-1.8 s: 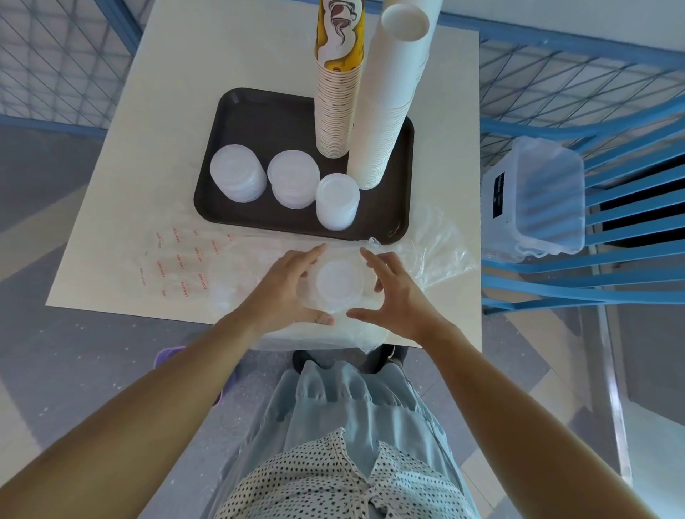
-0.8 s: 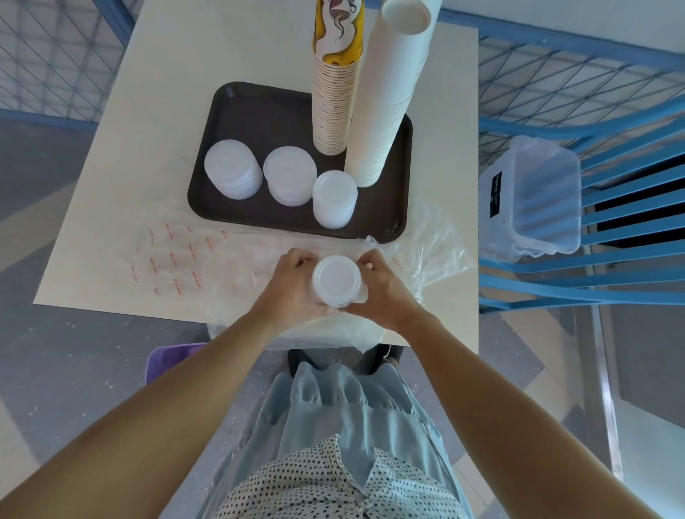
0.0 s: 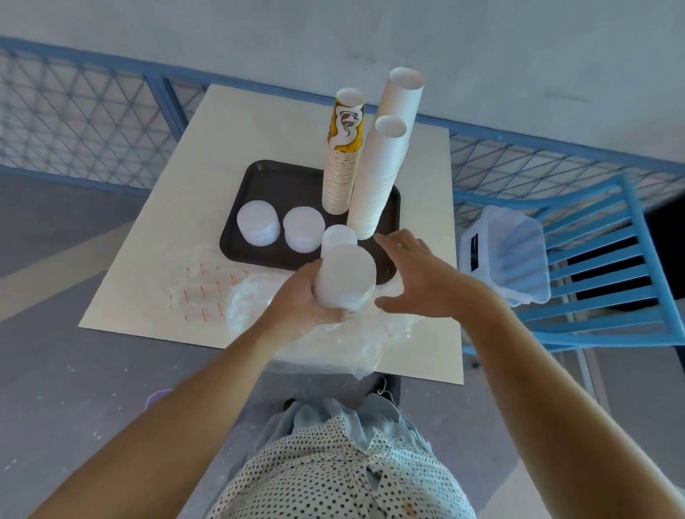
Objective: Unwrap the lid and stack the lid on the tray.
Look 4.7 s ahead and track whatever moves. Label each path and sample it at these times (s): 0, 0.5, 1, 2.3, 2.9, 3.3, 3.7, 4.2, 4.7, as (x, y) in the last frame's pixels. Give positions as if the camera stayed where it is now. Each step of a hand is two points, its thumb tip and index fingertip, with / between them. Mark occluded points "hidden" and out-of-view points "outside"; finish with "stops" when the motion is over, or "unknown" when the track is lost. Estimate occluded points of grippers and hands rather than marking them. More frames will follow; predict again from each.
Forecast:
stack of white plastic lids: (346, 277) (334, 274) (337, 273) (340, 269) (328, 262) stops
clear plastic lid wrapper: (336, 297) (327, 291) (329, 290) (336, 284) (326, 273) (330, 270) stops
thin bunch of translucent lids: hidden hidden hidden (350, 236) (396, 221) (376, 249) (370, 256) stops
left hand: (356, 311)/(345, 264) (353, 300)/(344, 259) (353, 303)/(346, 264) (356, 295)/(347, 254) (344, 287)/(325, 248) (347, 284)/(322, 251) (352, 286)/(325, 252) (349, 290)/(321, 255) (351, 289)/(327, 253)
right hand: (373, 303)/(376, 230) (337, 288)/(319, 231) (340, 287)/(321, 231) (344, 266)/(332, 210) (391, 245)/(387, 201) (370, 266)/(373, 231) (366, 272)/(369, 238) (365, 276)/(368, 236) (365, 271)/(367, 244)

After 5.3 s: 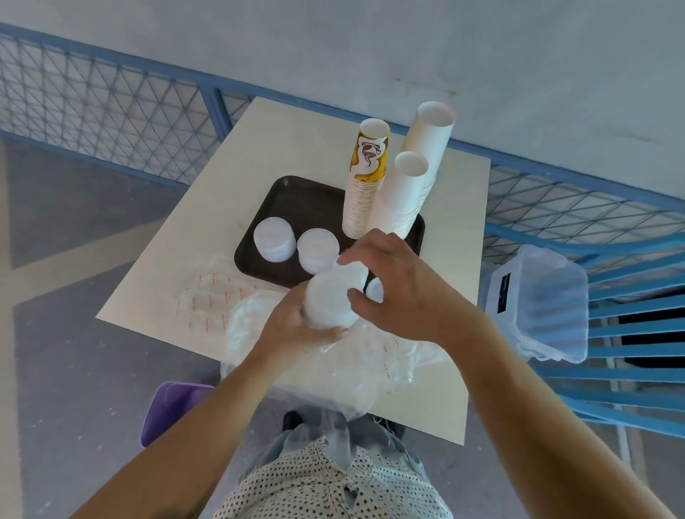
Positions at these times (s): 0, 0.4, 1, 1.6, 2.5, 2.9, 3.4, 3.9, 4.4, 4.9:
stack of white plastic lids: (331, 300) (325, 301) (323, 309) (315, 306) (334, 313) (334, 319) (330, 313) (331, 314) (329, 318) (327, 318)
clear plastic lid wrapper: (324, 310) (315, 313) (317, 321) (305, 319) (330, 321) (331, 322) (327, 316) (331, 307) stops
small bunch of white lids: hidden hidden hidden hidden (342, 266) (380, 253) (404, 275) (384, 287) (377, 288) (376, 288)
left hand: (343, 330)/(328, 289) (343, 331)/(329, 289) (345, 335)/(331, 286) (336, 334)/(324, 289) (347, 343)/(338, 292) (349, 350)/(339, 302) (344, 342)/(329, 298) (345, 341)/(328, 302) (340, 346)/(327, 305) (340, 347)/(323, 304)
right hand: (350, 289)/(342, 259) (324, 319)/(319, 261) (315, 298)/(317, 263) (303, 318)/(313, 266) (325, 273)/(343, 239) (364, 262)/(366, 235) (389, 285)/(399, 261) (372, 294)/(395, 274) (364, 297)/(384, 275) (361, 303)/(382, 269)

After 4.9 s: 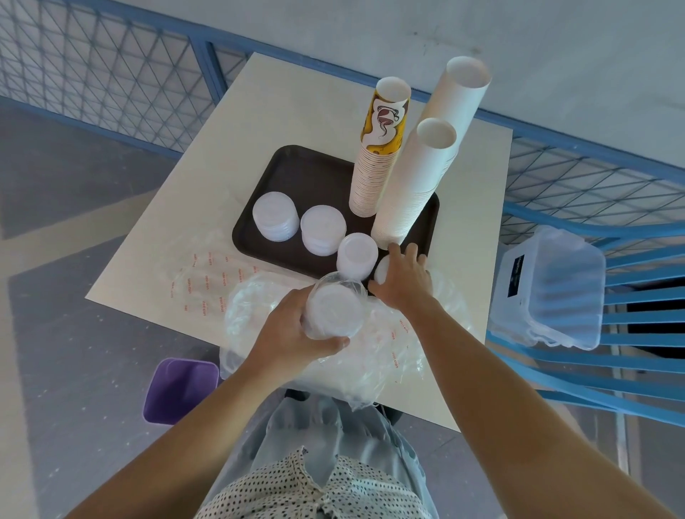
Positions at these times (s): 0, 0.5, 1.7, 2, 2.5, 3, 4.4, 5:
stack of white plastic lids: (335, 309) (337, 306) (343, 307) (348, 295) (347, 286) (345, 285) (351, 272) (361, 255)
clear plastic lid wrapper: (336, 301) (337, 300) (324, 321) (327, 321) (328, 306) (329, 314) (335, 306) (342, 295)
small bunch of white lids: (385, 272) (390, 290) stops
left hand: (349, 340)/(330, 293) (351, 336)/(332, 293) (361, 348)/(345, 272) (330, 285)/(349, 281) (329, 270)/(351, 270) (350, 311)/(360, 282) (345, 302)/(357, 283) (352, 304)/(365, 279)
right hand: (369, 287)/(392, 251) (405, 277)/(414, 241) (330, 337)/(333, 272) (335, 327)/(339, 256) (333, 320)/(341, 247) (333, 317)/(341, 240) (328, 301)/(348, 233) (332, 276)/(370, 228)

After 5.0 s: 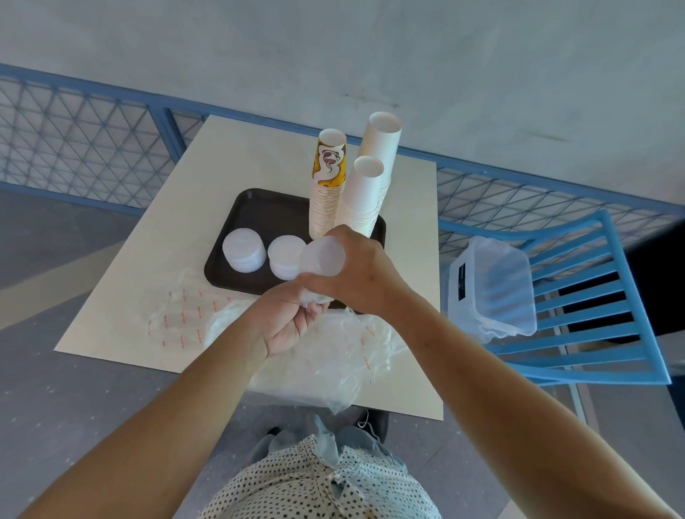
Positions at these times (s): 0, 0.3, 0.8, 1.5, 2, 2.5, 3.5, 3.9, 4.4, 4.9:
stack of white plastic lids: (322, 260) (330, 248) (334, 248) (340, 257) (338, 287) (343, 305) (353, 283) (352, 283) (359, 279) (359, 279)
clear plastic lid wrapper: (311, 296) (315, 283) (316, 279) (304, 294) (318, 313) (323, 323) (307, 332) (307, 331) (296, 314) (325, 308)
left hand: (320, 303)/(328, 280) (312, 269)/(324, 266) (328, 274)/(319, 298) (309, 280)/(317, 275) (341, 284)/(333, 287) (345, 290)/(332, 305) (322, 317)/(309, 312) (322, 316)/(311, 313) (313, 300)/(299, 298) (326, 279)/(322, 274)
right hand: (301, 278)/(327, 239) (305, 255)/(339, 226) (313, 250)/(346, 232) (320, 275)/(344, 237) (329, 316)/(332, 260) (337, 331)/(337, 281) (347, 299)/(361, 266) (345, 301)/(355, 264) (360, 292)/(371, 253) (330, 316)/(333, 320)

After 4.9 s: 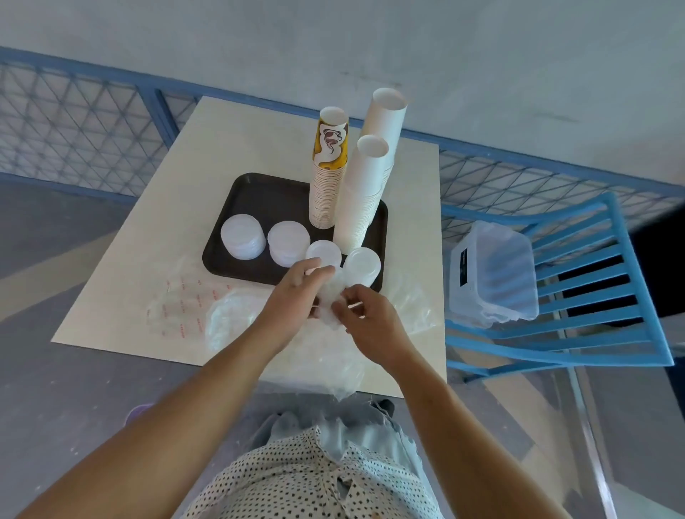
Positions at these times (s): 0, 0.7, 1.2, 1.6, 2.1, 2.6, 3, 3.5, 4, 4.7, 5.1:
clear plastic lid wrapper: (330, 294) (382, 292) (400, 300) (389, 299) (392, 309) (394, 306) (379, 311) (326, 316) (323, 327) (307, 327) (300, 330)
left hand: (331, 265)/(326, 260) (364, 303)/(369, 296) (393, 309)/(396, 301) (379, 277)/(381, 281) (388, 285)/(393, 294) (385, 290)/(379, 292) (378, 310)/(373, 307) (309, 292)/(313, 292) (293, 287)/(283, 292) (274, 296)/(267, 296) (269, 304)/(261, 291)
right hand: (334, 303)/(338, 307) (413, 300)/(422, 287) (428, 304)/(421, 288) (415, 306)/(417, 294) (419, 297)/(414, 298) (436, 293)/(417, 309) (404, 321)/(407, 315) (351, 324)/(355, 320) (355, 322)/(354, 336) (353, 321)/(364, 319) (334, 351)/(340, 325)

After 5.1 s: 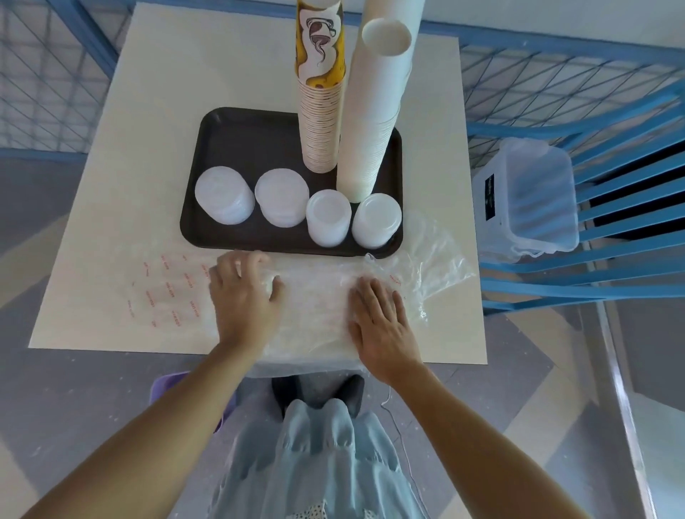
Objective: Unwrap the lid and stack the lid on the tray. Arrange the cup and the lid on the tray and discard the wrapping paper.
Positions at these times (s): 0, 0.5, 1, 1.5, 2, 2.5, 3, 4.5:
left hand: (270, 278)/(258, 265) (340, 311)/(337, 276) (299, 306)/(288, 273) (287, 310)/(274, 276) (293, 317)/(288, 291) (267, 272)/(263, 251) (239, 142)/(219, 93) (335, 76)/(318, 42)
right hand: (355, 321)/(358, 289) (354, 323)/(359, 287) (354, 323)/(359, 287) (355, 321)/(354, 280) (370, 336)/(365, 312) (356, 289)/(345, 275) (341, 130)/(333, 110) outside

